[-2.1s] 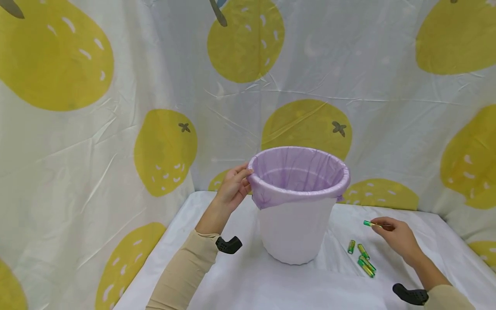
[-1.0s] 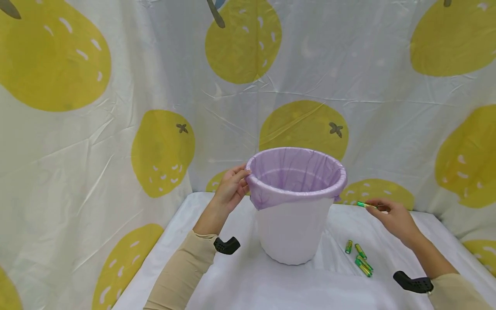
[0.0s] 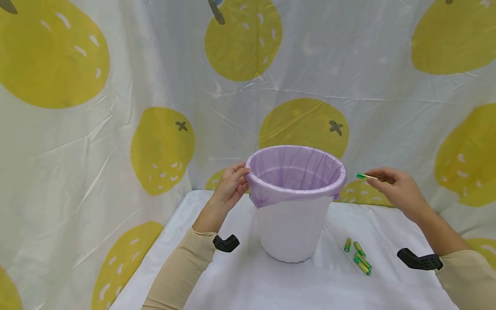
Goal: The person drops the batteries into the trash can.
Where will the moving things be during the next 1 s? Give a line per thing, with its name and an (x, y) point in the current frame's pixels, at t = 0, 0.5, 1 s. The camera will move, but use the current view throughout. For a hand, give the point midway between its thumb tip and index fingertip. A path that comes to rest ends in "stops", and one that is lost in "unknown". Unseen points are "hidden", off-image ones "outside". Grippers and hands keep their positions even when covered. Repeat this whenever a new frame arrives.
green and gold battery: (364, 177) (347, 159) (323, 159)
right hand: (374, 178) (357, 160) (331, 160)

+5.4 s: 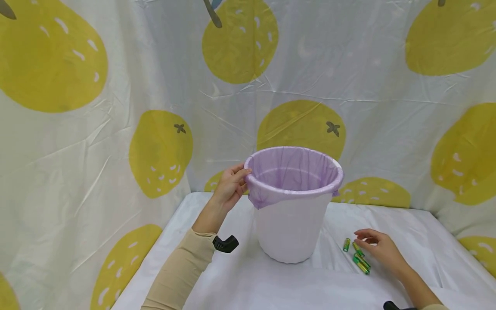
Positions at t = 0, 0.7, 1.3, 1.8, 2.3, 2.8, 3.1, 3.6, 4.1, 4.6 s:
green and gold battery: (358, 249) (358, 249) (359, 247) (360, 240) (363, 232) (366, 221) (367, 215) (366, 199) (363, 180) (349, 167)
right hand: (360, 239) (363, 248) (364, 247) (365, 242) (368, 233) (372, 224) (373, 217) (374, 202) (371, 181) (358, 168)

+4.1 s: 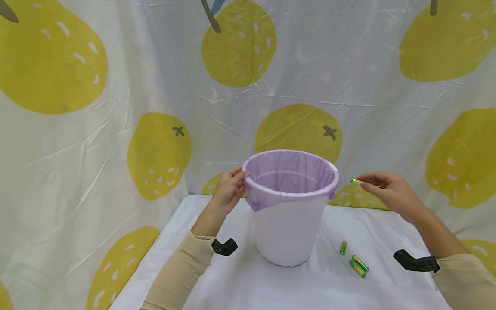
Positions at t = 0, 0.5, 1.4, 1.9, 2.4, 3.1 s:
green and gold battery: (358, 182) (346, 169) (310, 156) hidden hidden hidden
right hand: (367, 184) (354, 171) (317, 158) (313, 150) (320, 155) (335, 160)

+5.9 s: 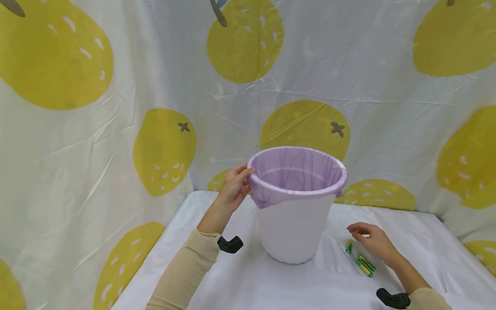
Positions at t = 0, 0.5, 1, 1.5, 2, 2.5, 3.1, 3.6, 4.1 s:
green and gold battery: (350, 246) (349, 245) (346, 246) (347, 241) (354, 234) (353, 224) (358, 209) (364, 196) (368, 175)
right hand: (355, 234) (354, 244) (356, 248) (356, 242) (363, 233) (363, 223) (371, 212) (379, 199) (383, 178)

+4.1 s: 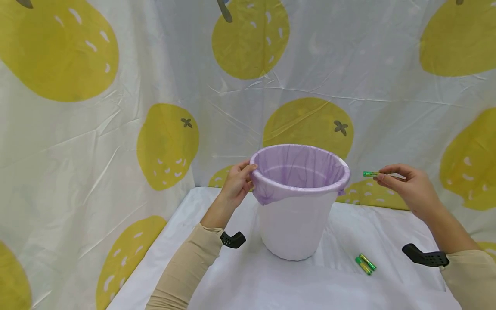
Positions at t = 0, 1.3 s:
green and gold battery: (370, 174) (327, 150)
right hand: (386, 178) (339, 146)

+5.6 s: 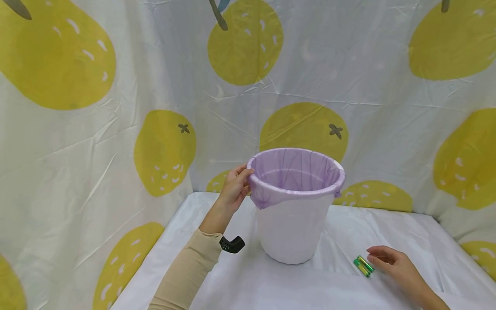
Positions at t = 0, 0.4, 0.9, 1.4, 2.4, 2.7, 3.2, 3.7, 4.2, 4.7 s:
green and gold battery: (366, 263) (366, 263) (364, 262) (366, 258) (366, 238) (366, 231) (377, 206) (374, 183) (360, 167) (333, 162)
right hand: (375, 255) (373, 261) (372, 265) (374, 258) (375, 240) (376, 233) (389, 209) (388, 187) (373, 170) (346, 162)

